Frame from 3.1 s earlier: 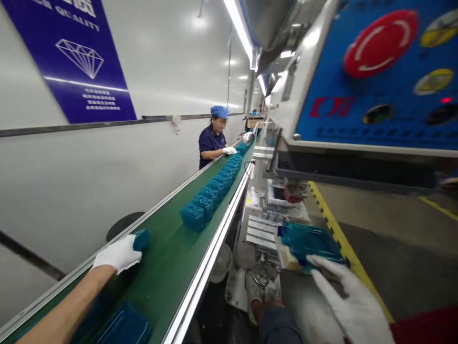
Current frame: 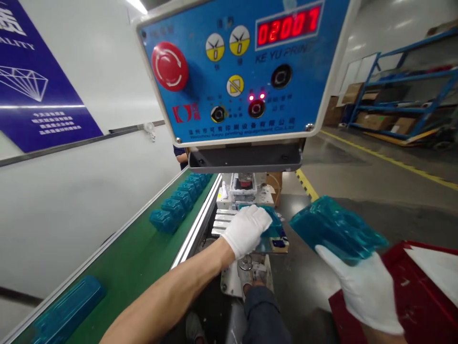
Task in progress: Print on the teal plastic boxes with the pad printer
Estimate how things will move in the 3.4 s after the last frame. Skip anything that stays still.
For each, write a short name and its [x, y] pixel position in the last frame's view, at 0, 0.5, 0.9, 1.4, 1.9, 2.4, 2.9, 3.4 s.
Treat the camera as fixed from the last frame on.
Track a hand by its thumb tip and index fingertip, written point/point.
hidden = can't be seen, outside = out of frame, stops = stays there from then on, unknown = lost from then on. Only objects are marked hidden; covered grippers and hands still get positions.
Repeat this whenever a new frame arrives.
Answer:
teal plastic box: hidden hidden [174, 236] [159, 224] stops
teal plastic box: [260, 222] [251, 227] [251, 227] [251, 227] [256, 226] [327, 239] [234, 241] [174, 243]
teal plastic box: [69, 308] [69, 308] [69, 308] [82, 289] [120, 244] [259, 219] [258, 227] [258, 227]

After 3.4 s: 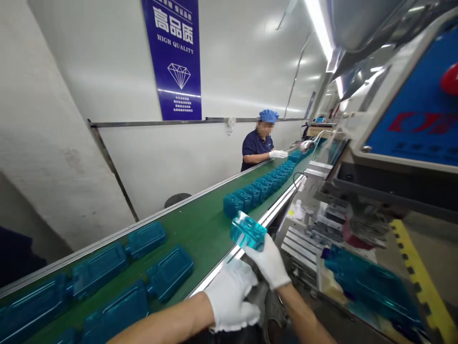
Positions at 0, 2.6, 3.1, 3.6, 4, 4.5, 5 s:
teal plastic box: [248, 232] [234, 205] [234, 205] hidden hidden hidden hidden
teal plastic box: [372, 284] [224, 214] [232, 208] stops
teal plastic box: [170, 272] [170, 272] [170, 272] [377, 279] outside [317, 271] [242, 230]
teal plastic box: [146, 239] [146, 239] [194, 226] [243, 213] [393, 289] [375, 293] [375, 293]
left hand: [261, 318]/[257, 287] [208, 275]/[211, 269] unknown
right hand: [246, 245]/[252, 234] [222, 223]/[228, 216] [293, 294]/[287, 287] [379, 292]/[370, 268] outside unknown

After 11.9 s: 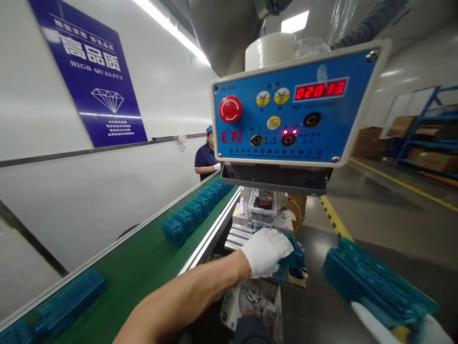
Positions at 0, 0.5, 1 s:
teal plastic box: [285, 250] [274, 245] [274, 245]
left hand: [280, 262]/[287, 253] [328, 278]/[300, 252] [166, 324]/[166, 319]

